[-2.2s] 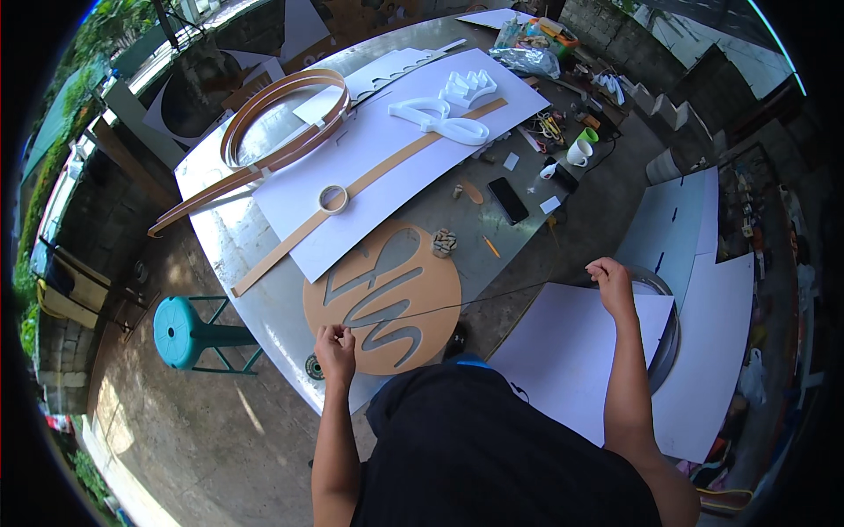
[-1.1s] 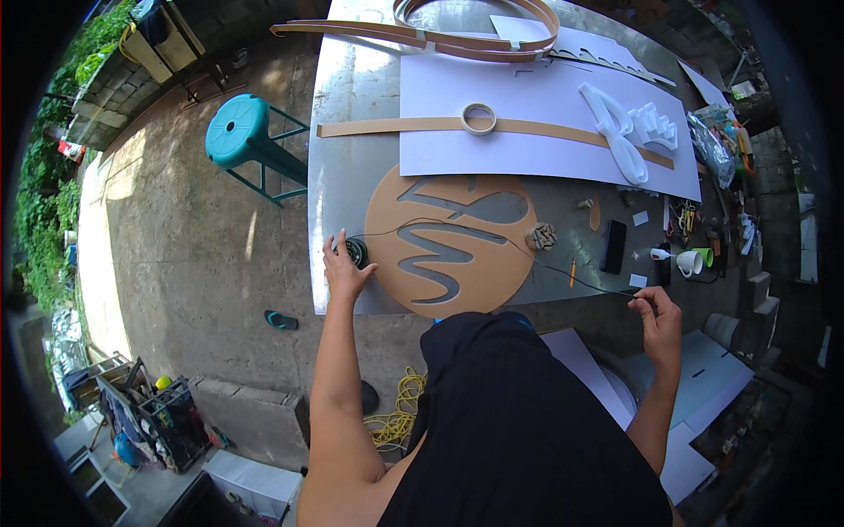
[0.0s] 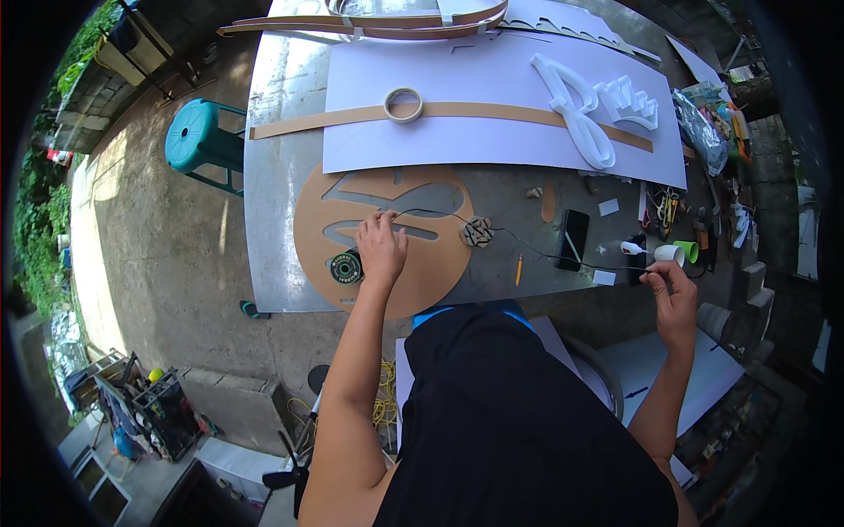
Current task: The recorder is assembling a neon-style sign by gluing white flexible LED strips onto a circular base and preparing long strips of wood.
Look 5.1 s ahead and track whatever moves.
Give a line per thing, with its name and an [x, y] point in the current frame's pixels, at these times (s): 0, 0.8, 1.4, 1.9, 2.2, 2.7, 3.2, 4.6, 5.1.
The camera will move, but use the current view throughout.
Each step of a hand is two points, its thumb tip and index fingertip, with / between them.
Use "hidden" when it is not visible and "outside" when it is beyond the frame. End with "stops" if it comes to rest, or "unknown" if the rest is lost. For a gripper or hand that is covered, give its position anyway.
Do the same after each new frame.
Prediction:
thin black wire: [517, 238] [538, 250] [541, 247] [550, 244] [551, 243] [555, 228] [555, 178] [521, 192] [557, 147]
left hand: [401, 232]/[390, 212] [427, 218]/[425, 212] [430, 219]/[428, 213] [431, 215]/[430, 215] [429, 213]/[426, 213] [416, 201]/[413, 200] [422, 156]/[420, 159] [407, 172]/[408, 175] [435, 148]/[436, 153]
right hand: [652, 269]/[650, 271] [663, 277]/[661, 279] [666, 273]/[663, 276] [686, 268]/[683, 270] [688, 268]/[684, 271] [671, 258]/[670, 258] [642, 203]/[642, 201] [565, 138]/[565, 134] [634, 159]/[633, 159]

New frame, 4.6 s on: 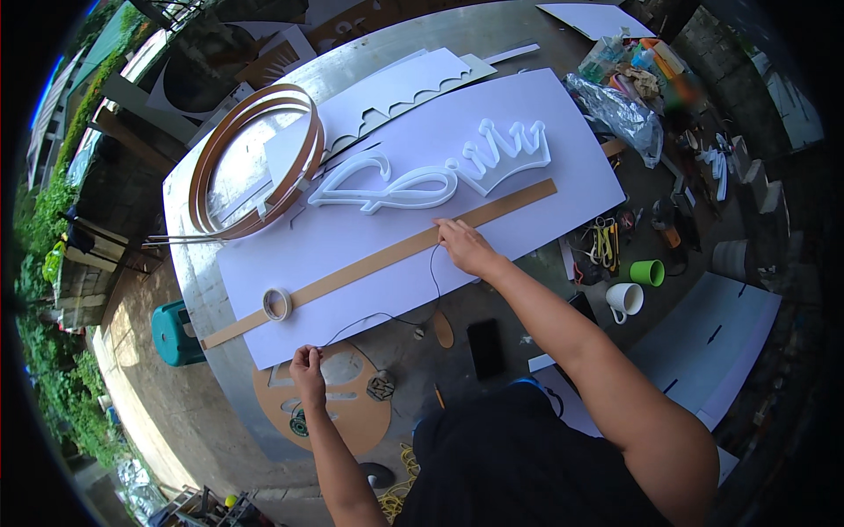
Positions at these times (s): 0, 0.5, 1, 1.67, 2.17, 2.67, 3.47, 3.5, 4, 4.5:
thin black wire: [415, 324] [429, 267] [456, 245] [441, 255] [446, 253] [444, 252] [442, 250] [443, 249] [448, 241] [446, 237]
left hand: [313, 347]/[316, 348] [318, 328]/[323, 330] [342, 292]/[343, 295] [332, 295]/[333, 299] [329, 297]/[329, 300] [329, 296]/[329, 300] [322, 300]/[322, 303] [322, 300]/[321, 303] [319, 295]/[318, 299] [318, 293]/[316, 299]
right hand: [443, 239]/[442, 235] [537, 212]/[536, 211] [557, 190]/[571, 191] [537, 204]/[543, 199] [533, 227]/[537, 204] [534, 228]/[537, 204] [543, 231]/[541, 206] [543, 230]/[541, 206] [551, 225]/[544, 204] [550, 220]/[542, 204]

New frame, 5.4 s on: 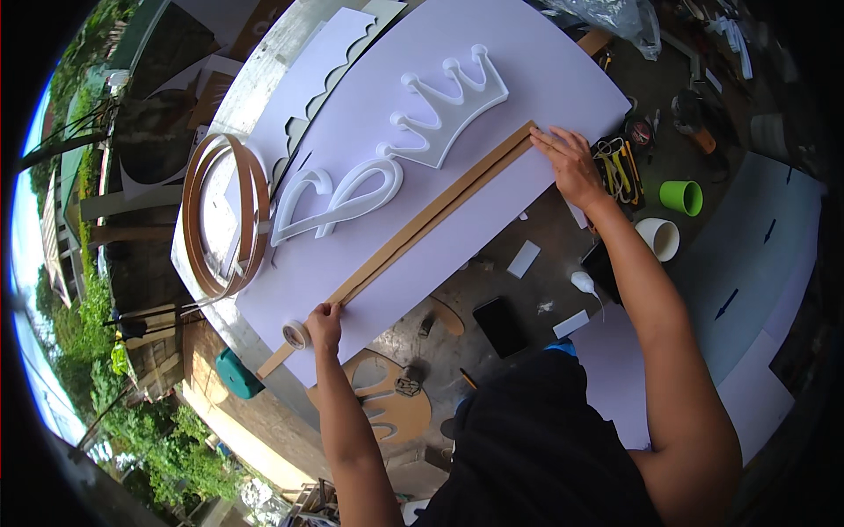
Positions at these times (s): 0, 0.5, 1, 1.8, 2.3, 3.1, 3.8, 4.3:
yellow pencil: [468, 378] [468, 378] [468, 378] [468, 378] [468, 378] [468, 378] [428, 366] [349, 293]
left hand: [336, 304]/[335, 308] [341, 301]/[340, 305] [344, 299]/[342, 304] [335, 303]/[334, 309] [333, 302]/[333, 308] [349, 287]/[346, 289] [353, 281]/[346, 283] [350, 289]/[350, 292]
right hand: [557, 156]/[535, 136] [566, 151]/[539, 129] [569, 150]/[539, 129] [555, 158]/[533, 138] [553, 156]/[528, 136] [471, 351]/[479, 344] [431, 355]/[436, 352] [355, 289]/[351, 289]

